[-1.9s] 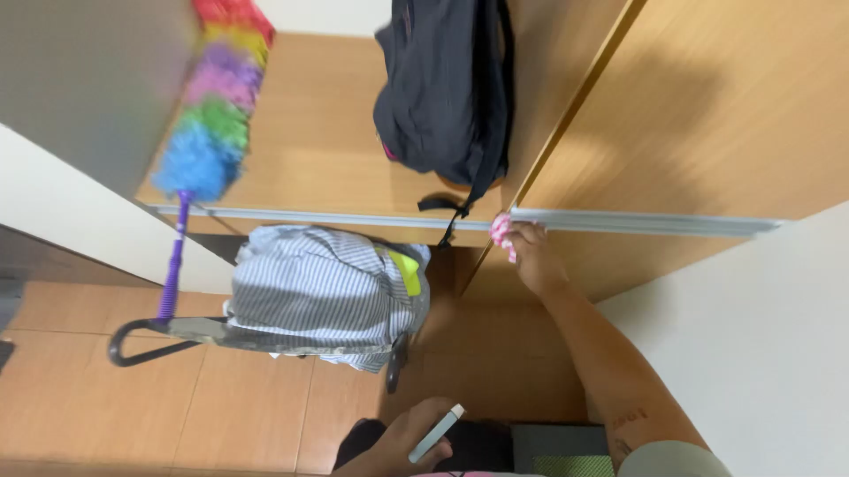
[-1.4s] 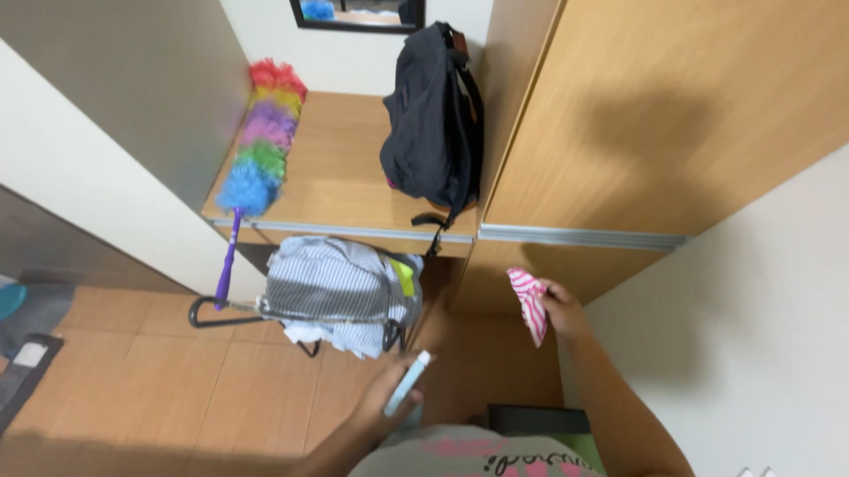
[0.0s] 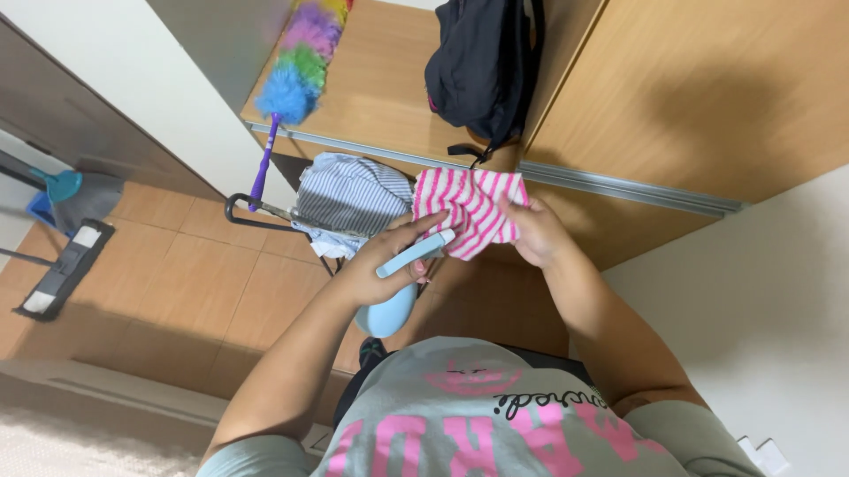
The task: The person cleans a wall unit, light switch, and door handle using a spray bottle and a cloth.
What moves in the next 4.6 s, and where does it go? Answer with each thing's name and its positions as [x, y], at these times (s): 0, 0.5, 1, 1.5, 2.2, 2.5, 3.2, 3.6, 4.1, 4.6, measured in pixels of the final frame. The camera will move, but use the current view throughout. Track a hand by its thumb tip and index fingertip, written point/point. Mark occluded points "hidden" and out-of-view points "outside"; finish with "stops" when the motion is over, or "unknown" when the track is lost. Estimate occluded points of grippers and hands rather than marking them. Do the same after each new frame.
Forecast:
pink and white striped cloth: [470, 208] [458, 202] [481, 219] [376, 253] [262, 260] [225, 237] [205, 163] [179, 159] [218, 159] [228, 163]
light blue spray bottle: [397, 285] [388, 304] [407, 321] [366, 331] [144, 366] [133, 338] [56, 202] outside outside outside
left hand: [432, 269]/[444, 214] [418, 293]/[416, 240] [438, 311]/[444, 264] [400, 320]/[397, 259] [148, 339]/[158, 299] [132, 315]/[134, 278] [43, 175]/[63, 156] outside outside outside
right hand: [503, 194]/[486, 190] [513, 174]/[487, 165] [514, 190]/[493, 188] [417, 236]/[401, 247] [275, 233]/[267, 234] [227, 229]/[226, 214] [211, 155]/[211, 150] [187, 153]/[194, 146] [225, 153]/[236, 151] [233, 157]/[246, 155]

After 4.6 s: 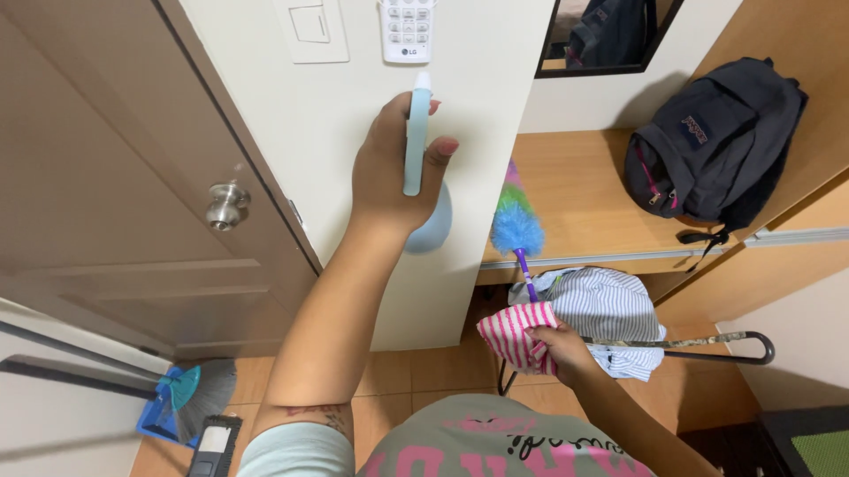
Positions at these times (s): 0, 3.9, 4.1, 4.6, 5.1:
pink and white striped cloth: [517, 337] outside outside outside outside
light blue spray bottle: [423, 186] [369, 339] [370, 343] [352, 362] [340, 365]
left hand: [450, 143]/[423, 102] [376, 295]/[376, 279] [380, 297]/[380, 284] [361, 319]/[357, 307] [346, 324]/[343, 311]
right hand: [532, 330]/[527, 322] outside outside unknown

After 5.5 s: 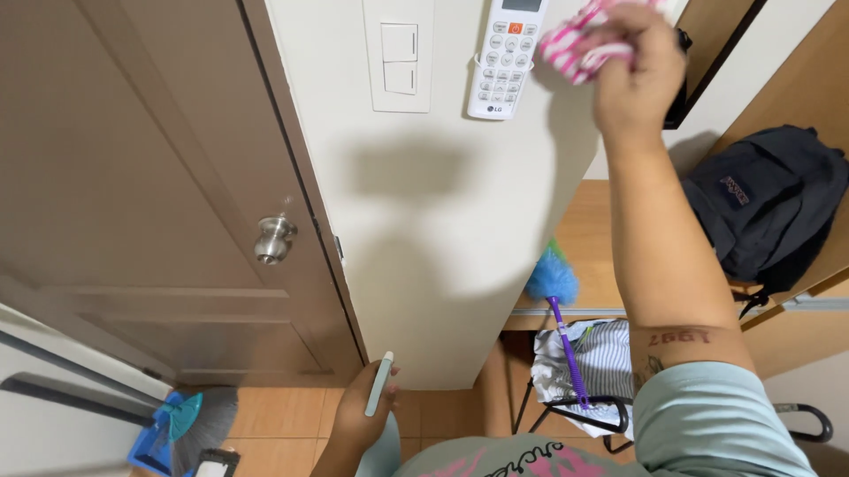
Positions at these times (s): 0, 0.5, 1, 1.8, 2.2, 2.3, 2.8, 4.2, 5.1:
pink and white striped cloth: [581, 42] [508, 47] [495, 61] [515, 58] [510, 112] [519, 106] [514, 124] [506, 112] [539, 119]
light blue spray bottle: [379, 417] [393, 407] [392, 381] [333, 372] [329, 368] [323, 371] [315, 364] [322, 371] [290, 317]
left hand: [392, 379]/[390, 362] [409, 364]/[406, 350] [408, 346]/[403, 331] [349, 345]/[348, 330] [339, 348]/[337, 337] [334, 349]/[331, 340] [327, 346]/[325, 335] [334, 350]/[331, 333] [295, 297]/[294, 279]
right hand: [620, 50]/[602, 13] [529, 53]/[520, 29] [498, 82]/[491, 44] [515, 66]/[519, 31] [507, 110]/[513, 96] [520, 104]/[525, 89] [517, 120]/[521, 110] [505, 113]/[511, 96] [538, 126]/[539, 106]

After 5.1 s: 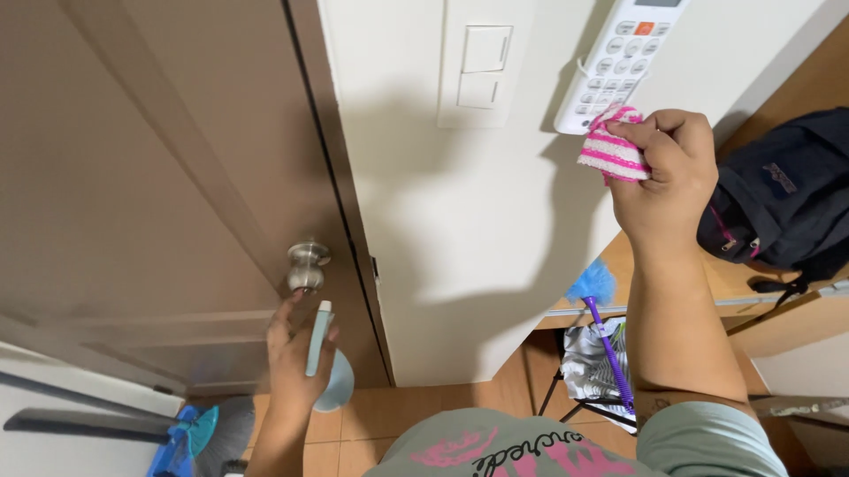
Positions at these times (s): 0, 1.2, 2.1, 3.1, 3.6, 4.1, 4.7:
pink and white striped cloth: [613, 146] [580, 141] [603, 137] [535, 123] [499, 115] [517, 125] [538, 137]
light blue spray bottle: [326, 360] [323, 384] [330, 414] [326, 414] [339, 416] [343, 418] [349, 415]
left hand: [329, 337]/[326, 317] [322, 359]/[323, 351] [330, 387]/[324, 371] [332, 388]/[327, 373] [345, 390]/[342, 368] [348, 393]/[346, 372] [355, 392]/[354, 370]
right hand: [608, 152]/[617, 132] [580, 147]/[599, 130] [594, 134]/[616, 130] unknown

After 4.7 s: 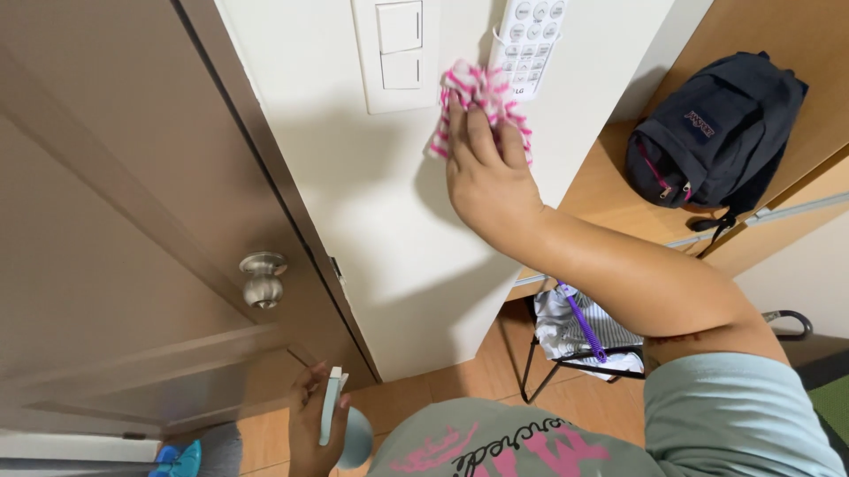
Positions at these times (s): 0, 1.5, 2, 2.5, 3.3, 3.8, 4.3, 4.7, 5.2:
pink and white striped cloth: [478, 106] [554, 109] [456, 217] [506, 197] [481, 153] [446, 157] [395, 24] [407, 62] [409, 84]
light blue spray bottle: [341, 421] [352, 420] [364, 424] [410, 292] [462, 290] [445, 292] [426, 326] [399, 347] [382, 354]
left hand: [343, 398]/[337, 375] [358, 398]/[352, 376] [368, 401]/[362, 372] [426, 271]/[412, 227] [482, 272]/[451, 225] [464, 275]/[440, 234] [445, 302]/[429, 262] [414, 313]/[399, 283] [390, 318]/[377, 291]
right hand: [463, 165]/[467, 131] [551, 147]/[543, 125] [469, 208]/[461, 203] [523, 179]/[524, 161] [529, 120]/[493, 98] [504, 120]/[455, 90] [416, 60]/outside [382, 115]/[362, 57] [374, 141]/[374, 75]

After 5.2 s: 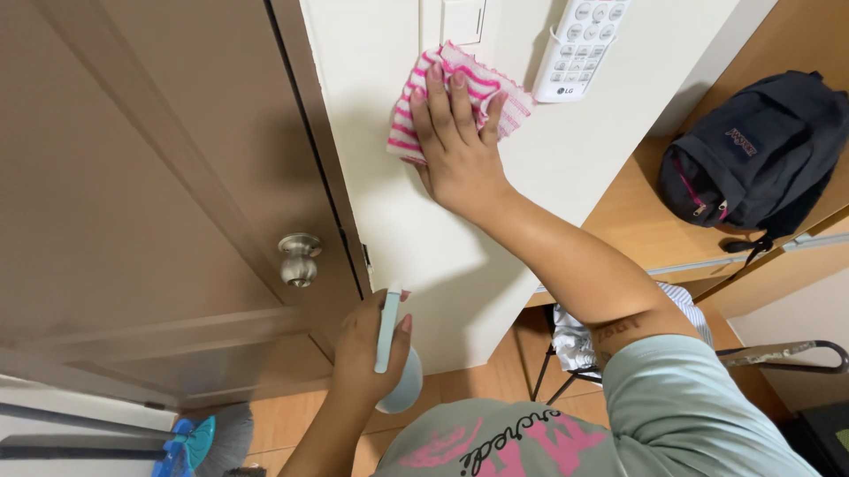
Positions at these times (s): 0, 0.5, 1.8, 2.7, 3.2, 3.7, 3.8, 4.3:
pink and white striped cloth: [454, 102] [463, 116] [471, 97] [514, 62] [535, 88] [527, 89] [531, 87] [514, 134]
light blue spray bottle: [393, 355] [377, 358] [391, 343] [328, 382] [348, 394] [349, 405] [351, 406] [368, 409]
left hand: [405, 321]/[396, 293] [390, 323]/[383, 299] [407, 335]/[410, 310] [344, 387]/[366, 356] [360, 400]/[381, 374] [362, 413]/[388, 388] [364, 415]/[391, 391] [380, 422]/[411, 395]
right hand: [412, 151]/[423, 89] [430, 156]/[430, 107] [440, 136]/[449, 73] [476, 92]/[512, 26] [490, 120]/[526, 59] [482, 117]/[533, 56] [488, 112]/[541, 56] [518, 152]/[516, 102]

